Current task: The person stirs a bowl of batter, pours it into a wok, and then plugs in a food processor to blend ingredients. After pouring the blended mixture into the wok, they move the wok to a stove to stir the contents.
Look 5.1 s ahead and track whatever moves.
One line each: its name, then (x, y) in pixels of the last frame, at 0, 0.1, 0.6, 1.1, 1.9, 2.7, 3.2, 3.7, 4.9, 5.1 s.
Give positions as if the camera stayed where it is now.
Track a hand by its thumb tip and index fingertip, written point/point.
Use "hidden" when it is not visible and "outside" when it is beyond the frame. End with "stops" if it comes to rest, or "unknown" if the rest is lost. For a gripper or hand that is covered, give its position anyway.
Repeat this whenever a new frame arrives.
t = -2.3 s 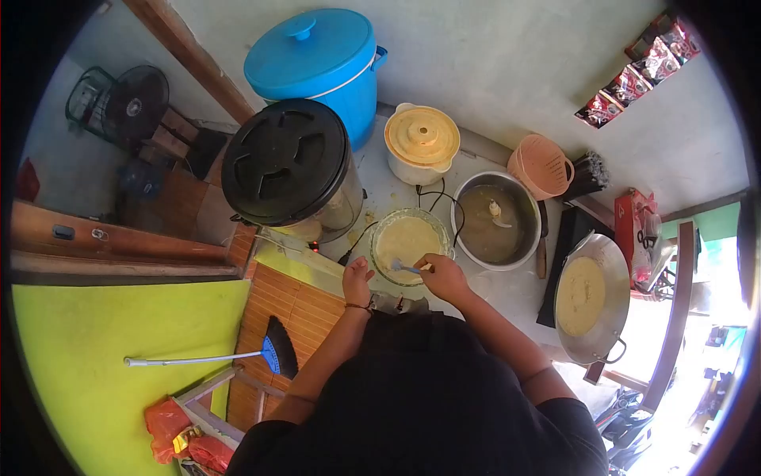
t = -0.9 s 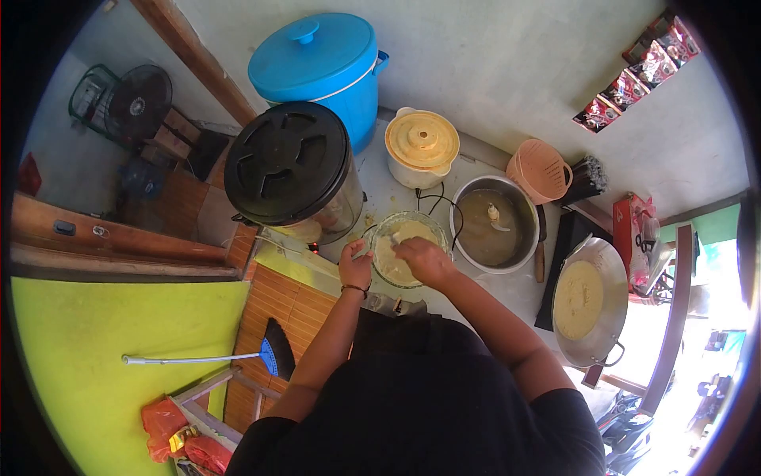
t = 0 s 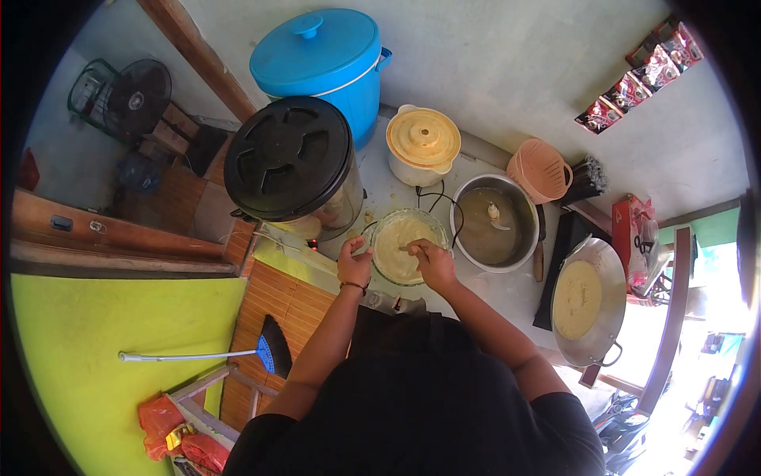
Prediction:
metal spoon: (407, 249) (410, 250) (429, 246) (437, 241) (438, 241) (434, 248) (434, 246) (422, 227) (433, 245) (429, 260)
right hand: (415, 248)/(414, 244) (417, 248)/(413, 246) (450, 243)/(442, 243) (465, 240)/(456, 241) (465, 242)/(456, 240) (455, 249)/(446, 247) (453, 250)/(446, 248) (427, 240)/(422, 234) (436, 243)/(440, 241) (431, 254)/(436, 253)

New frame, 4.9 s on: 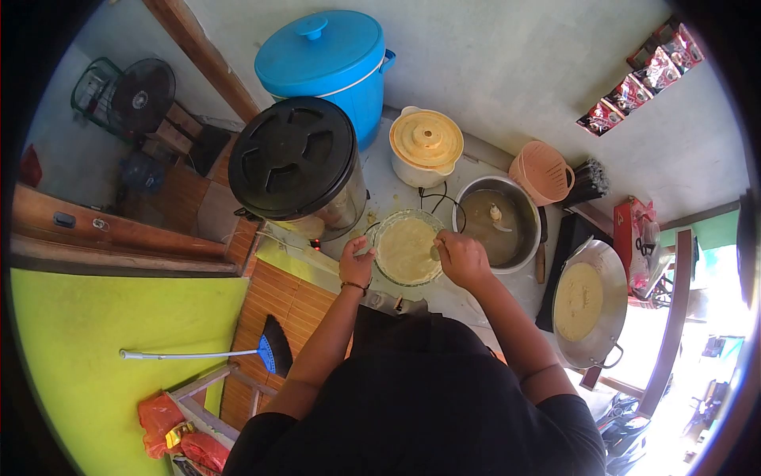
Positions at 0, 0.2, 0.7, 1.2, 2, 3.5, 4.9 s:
metal spoon: (435, 245) (431, 260) (419, 266) (410, 259) (397, 249) (403, 280) (429, 237)
right hand: (439, 243)/(443, 242) (434, 254)/(438, 254) (426, 261)/(426, 260) (422, 265)/(420, 262) (412, 257)/(403, 252) (427, 298)/(410, 293) (443, 258)/(452, 253)

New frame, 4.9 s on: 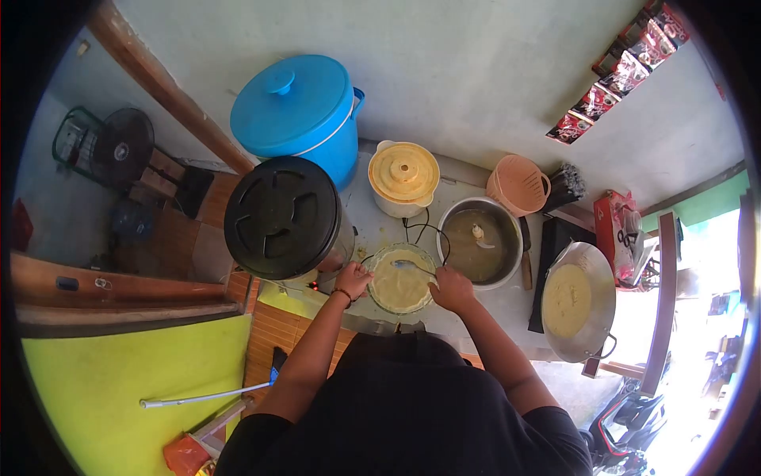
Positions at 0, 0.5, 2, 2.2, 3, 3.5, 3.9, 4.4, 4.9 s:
glass mixing bowl: (402, 278) (401, 284) (588, 301) (607, 299) (607, 292) (604, 290) (605, 287) (612, 283) (628, 282)
metal spoon: (417, 268) (446, 254) (628, 284) (636, 284) (624, 282) (617, 292) (614, 299) (613, 309) (625, 316)
left hand: (373, 273)/(364, 273) (369, 283)/(360, 287) (566, 282)/(557, 280) (587, 288)/(581, 284) (585, 284)/(580, 281) (585, 290)/(581, 282) (583, 289)/(581, 281) (585, 288)/(588, 283) (597, 285)/(606, 280)
right hand: (433, 285)/(440, 279) (435, 286)/(441, 282) (607, 326)/(617, 324) (618, 322)/(626, 317) (615, 314)/(625, 311) (612, 315)/(618, 313) (612, 316)/(617, 315) (617, 318)/(620, 318) (631, 321)/(635, 319)

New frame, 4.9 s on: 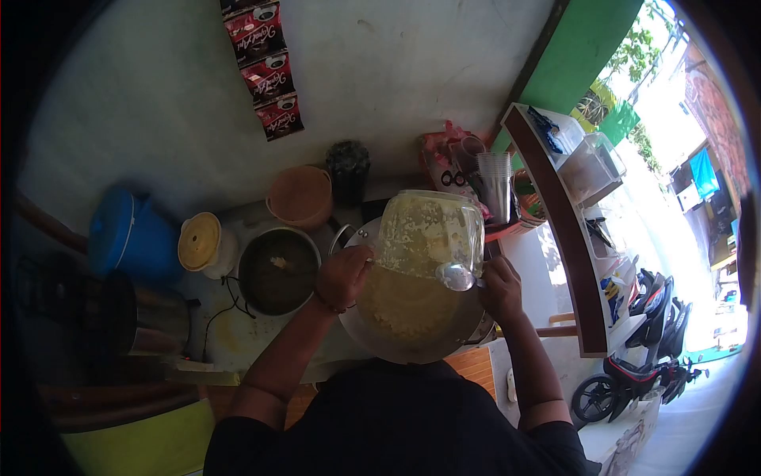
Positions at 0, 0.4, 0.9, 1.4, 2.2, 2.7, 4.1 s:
glass mixing bowl: (429, 236) (430, 237) (416, 247) (412, 272) (414, 285) (393, 293) (383, 294)
metal spoon: (464, 280) (464, 283) (456, 271) (468, 222) (474, 191) (438, 202) (392, 275)
left hand: (369, 265)/(370, 254) (367, 265)/(369, 254) (367, 279)/(362, 270) (369, 286)/(366, 282) (358, 260)/(395, 258) (339, 262)/(387, 257) (329, 259)/(377, 256)
right hand: (484, 280)/(484, 276) (483, 282)/(486, 277) (462, 284)/(471, 283) (458, 268)/(471, 258) (454, 248)/(471, 238) (442, 242)/(452, 243) (421, 302)/(408, 286)

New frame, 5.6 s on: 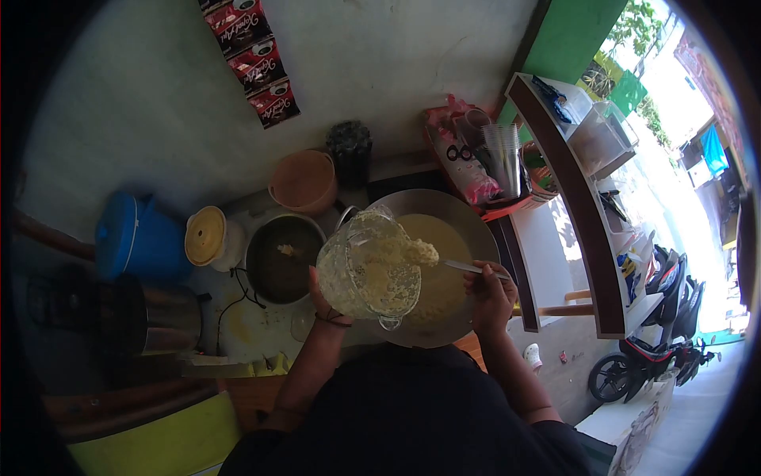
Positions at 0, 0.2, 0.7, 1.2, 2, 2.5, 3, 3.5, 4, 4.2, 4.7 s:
metal spoon: (452, 263) (457, 261) (425, 261) (405, 291) (448, 261) (404, 269) (416, 286) (440, 263) (411, 285) (429, 281) (440, 241)
right hand: (489, 269)/(479, 264) (474, 275)/(472, 268) (454, 275)/(452, 269) (434, 292)/(426, 291) (470, 273)/(466, 267) (435, 280)/(430, 273) (451, 282)/(442, 278) (470, 282)/(467, 276) (446, 283)/(438, 284) (465, 270)/(455, 273) (485, 243)/(473, 244)

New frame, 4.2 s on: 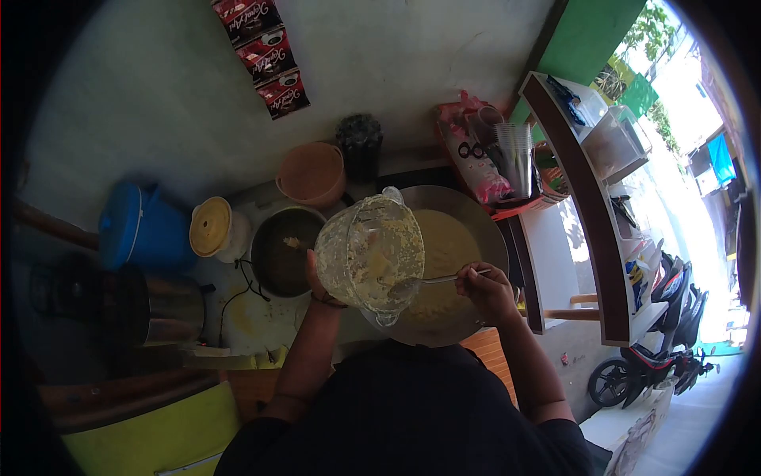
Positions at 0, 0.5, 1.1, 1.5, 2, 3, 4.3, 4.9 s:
glass mixing bowl: (370, 255) (369, 254) (372, 259) (378, 262) (374, 261) hidden hidden (372, 274)
metal spoon: (438, 280) (450, 240) (469, 249) (410, 260) (446, 254) (396, 263) (385, 326) (380, 272)
left hand: (304, 248)/(346, 229) (304, 248)/(345, 230) (311, 252)/(350, 234) (319, 251)/(362, 233) (313, 251)/(355, 233) unknown
right hand: (474, 270)/(464, 273) (495, 245)/(483, 244) (505, 237)/(495, 240) (442, 253)/(435, 254) (494, 238)/(483, 241) (414, 283)/(408, 271) (415, 336)/(393, 329) (422, 296)/(407, 289)

